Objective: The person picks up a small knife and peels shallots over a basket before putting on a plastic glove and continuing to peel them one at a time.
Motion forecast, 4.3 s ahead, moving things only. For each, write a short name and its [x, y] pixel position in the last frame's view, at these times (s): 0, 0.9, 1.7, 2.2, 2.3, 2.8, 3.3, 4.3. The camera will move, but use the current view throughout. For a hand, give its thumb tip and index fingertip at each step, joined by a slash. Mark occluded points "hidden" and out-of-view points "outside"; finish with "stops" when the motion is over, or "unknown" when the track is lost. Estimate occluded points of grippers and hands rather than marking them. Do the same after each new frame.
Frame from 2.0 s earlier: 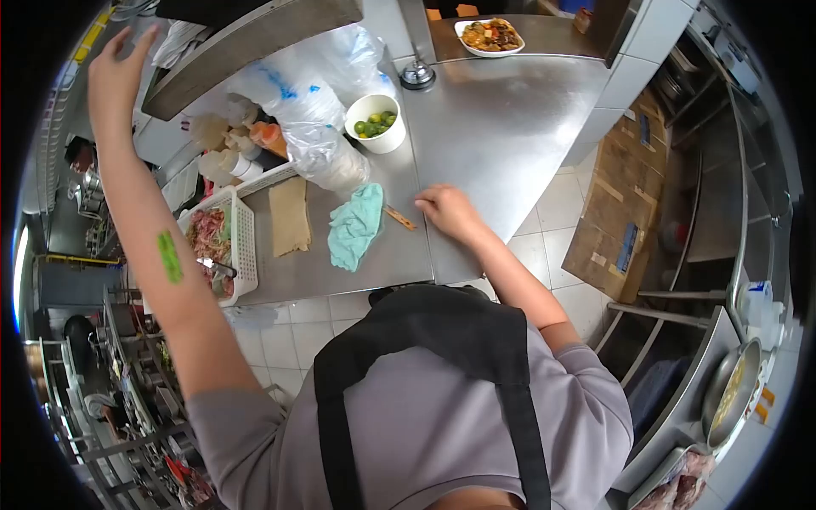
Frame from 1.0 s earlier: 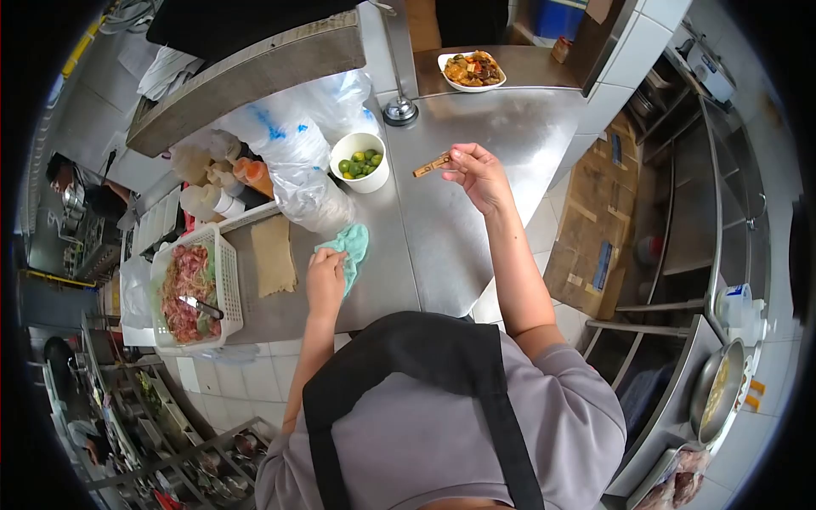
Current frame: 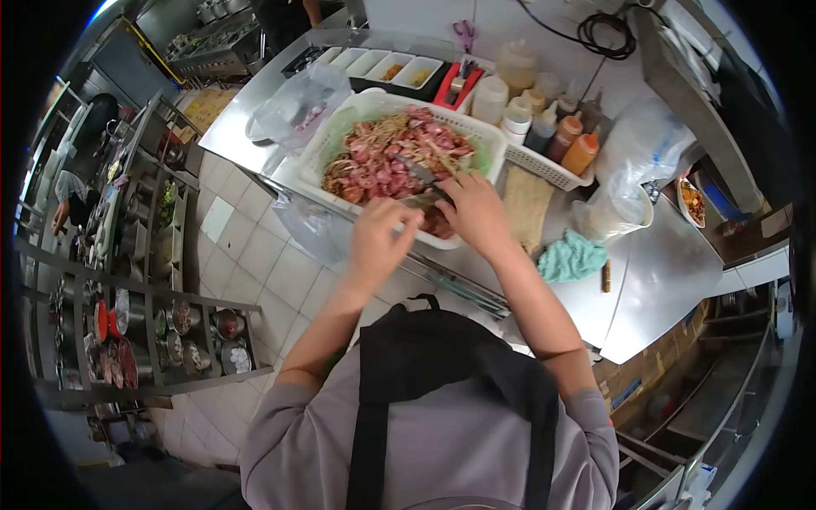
small dark-handled knife: [430, 184] [415, 152] [403, 163] [403, 162] [403, 162] [403, 161] [422, 153] [405, 160]
left hand: [411, 223]/[417, 209] [382, 152]/[389, 145] [383, 148]/[384, 147] [384, 150]/[387, 143] stops
right hand: [448, 201]/[451, 191] [410, 157]/[410, 146] [390, 165]/[392, 142] [392, 162]/[395, 141] [391, 162]/[394, 139] [391, 160]/[395, 143] [409, 153]/[414, 133] [395, 156]/[393, 137]

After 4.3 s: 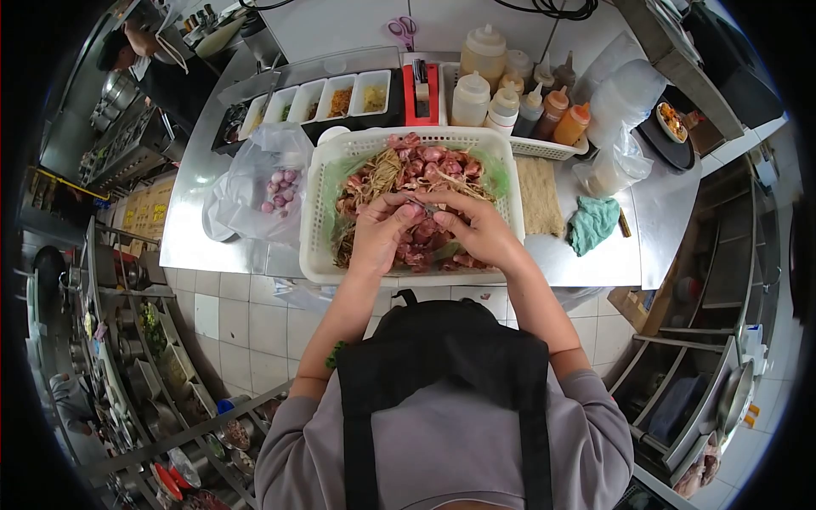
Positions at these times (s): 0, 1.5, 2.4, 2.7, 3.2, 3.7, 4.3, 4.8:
small dark-handled knife: [431, 209] [428, 218] [444, 193] [413, 212] [412, 208] [410, 208] [419, 211] [436, 194]
small purple shallot: [413, 210] [407, 209] [399, 197] [396, 201] [395, 198] [394, 200] [400, 202] [405, 201]
left hand: [406, 208]/[408, 199] [407, 213]/[406, 196] [392, 205]/[393, 187] [384, 205]/[391, 193] [383, 198]/[398, 190] [386, 201]/[395, 193] [387, 201]/[391, 199] [392, 202]/[394, 199]
right hand: [436, 218]/[422, 197] [436, 231]/[419, 200] [452, 211]/[448, 188] [422, 227]/[414, 194] [418, 223]/[406, 192] [420, 220]/[407, 193] [428, 221]/[415, 196] [438, 206]/[430, 183]

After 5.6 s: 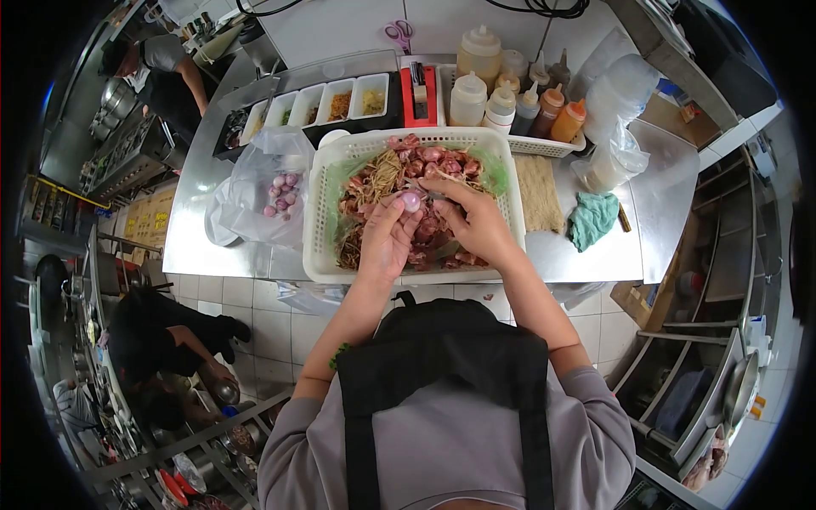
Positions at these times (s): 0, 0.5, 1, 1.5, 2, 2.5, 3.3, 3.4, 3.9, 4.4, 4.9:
small dark-handled knife: [433, 195] [427, 210] [445, 194] [420, 210] [425, 202] [441, 195] [437, 204] [438, 201] [427, 214] [438, 198] [424, 214]
left hand: [395, 203]/[399, 195] [395, 202]/[402, 183] [383, 197]/[401, 183] [392, 203]/[396, 177] [403, 205]/[398, 177] [404, 202]/[407, 177] [406, 212]/[405, 195] [409, 213]/[408, 195] [407, 212]/[405, 193] [405, 216]/[409, 191] [398, 210]/[400, 197]
right hand: [438, 205]/[427, 185] [436, 221]/[424, 197] [459, 204]/[453, 179] [431, 218]/[417, 196] [433, 221]/[422, 192] [455, 209]/[453, 184] [439, 218]/[431, 196] [444, 214]/[437, 191] [438, 228]/[430, 206] [446, 212]/[437, 201] [436, 230]/[423, 200]

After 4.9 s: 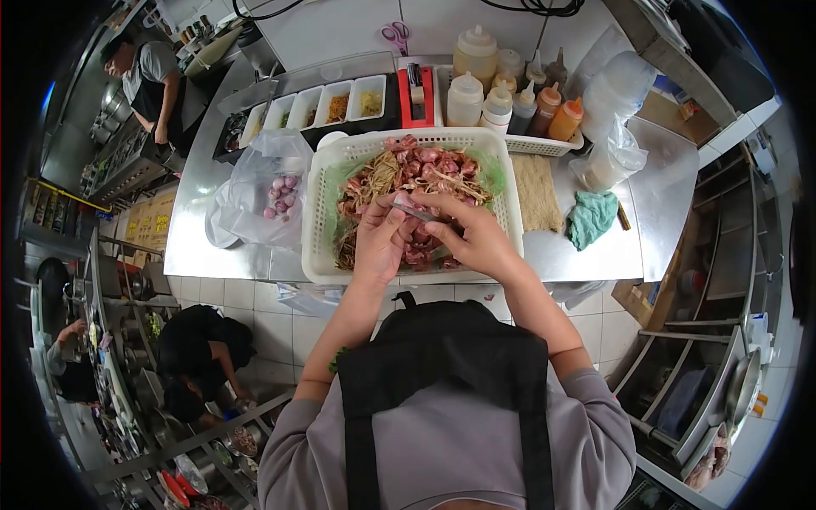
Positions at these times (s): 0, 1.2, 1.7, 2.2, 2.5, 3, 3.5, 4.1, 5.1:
small dark-handled knife: [420, 214] [435, 199] [442, 189] [420, 221] [419, 216] [442, 195] [447, 189] [471, 193] [417, 214]
small purple shallot: [403, 203] [404, 200] [412, 216] [408, 212] [409, 216] [377, 205] hidden hidden hidden
left hand: [394, 210]/[396, 197] [388, 207]/[395, 185] [402, 221]/[400, 189] [413, 225]/[401, 191] [415, 224]/[400, 192] [374, 212]/[370, 200] [266, 195]/[255, 185] [407, 218]/[409, 207] [402, 210]/[402, 203]
right hand: [432, 230]/[419, 200] [442, 212]/[432, 191] [449, 205]/[443, 185] [436, 239]/[424, 213] [431, 229]/[424, 210] [451, 209]/[450, 199] [460, 202]/[466, 193] [485, 207]/[487, 205] [428, 236]/[413, 208]

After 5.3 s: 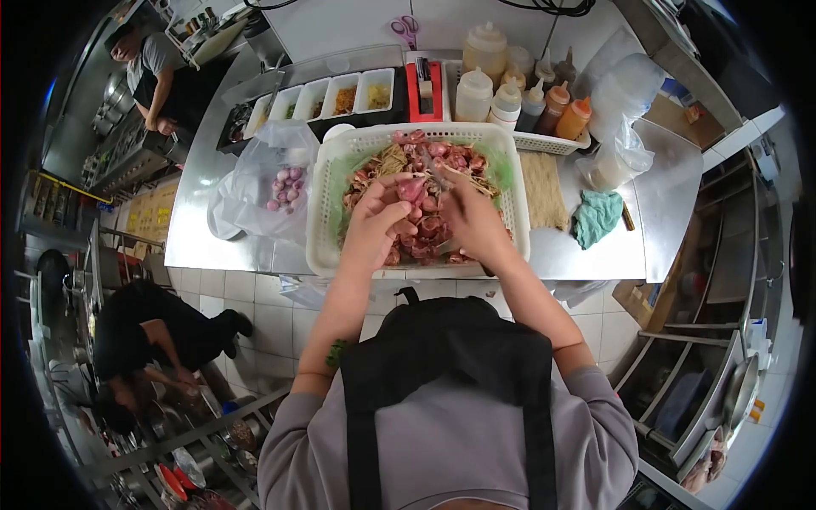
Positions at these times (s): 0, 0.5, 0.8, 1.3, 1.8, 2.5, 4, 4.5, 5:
small dark-handled knife: [436, 176] [432, 200] [432, 206] [429, 191] [435, 196] [423, 204] [426, 203] [425, 200] [430, 186]
pink-red shallot: [411, 190] [423, 195] [422, 197] [427, 199] [430, 201] [416, 190] [421, 198] [425, 200] [429, 203]
left hand: [406, 204]/[411, 181] [420, 204]/[416, 183] [419, 203]/[423, 184] [430, 206]/[433, 187] [428, 205]/[427, 182] [409, 203]/[408, 179] [421, 205]/[422, 185] [424, 207]/[430, 198] [427, 207]/[430, 187]
right hand: [447, 198]/[447, 175] [446, 212]/[442, 176] [441, 224]/[434, 189] [440, 207]/[439, 188] [443, 207]/[439, 199] [434, 215]/[429, 178] [442, 216]/[437, 194] [438, 214]/[442, 200] [445, 201]/[449, 204]

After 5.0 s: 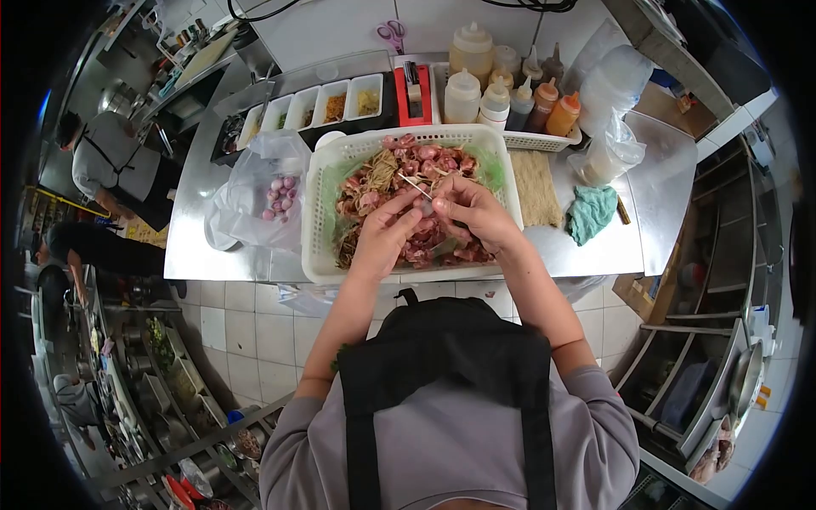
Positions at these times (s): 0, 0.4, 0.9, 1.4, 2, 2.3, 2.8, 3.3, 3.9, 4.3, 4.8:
small dark-handled knife: [420, 190] [424, 180] [418, 202] [438, 176] [413, 196] [419, 186] [422, 191] [437, 194] [444, 200] [442, 202] [446, 195]
pink-red shallot: [420, 207] [410, 205] [406, 204] [409, 197] [393, 185] [396, 187] [395, 185] [401, 191] [409, 193] stops
left hand: [418, 211]/[420, 190] [410, 211]/[408, 190] [401, 211]/[397, 189] [397, 200]/[408, 184] [390, 196]/[383, 181] [396, 199]/[384, 185] [396, 198]/[384, 182] [404, 198]/[392, 183] [404, 201]/[397, 184] [407, 202]/[407, 184] [397, 203]/[405, 187]
right hand: [435, 204]/[439, 206] [440, 190]/[443, 193] [429, 213]/[415, 186] [448, 190]/[441, 172] [441, 213]/[429, 194] [443, 203]/[431, 185] [445, 209]/[432, 193] [456, 210]/[443, 194] [463, 217]/[445, 199] [466, 216]/[451, 197] [458, 206]/[445, 184]

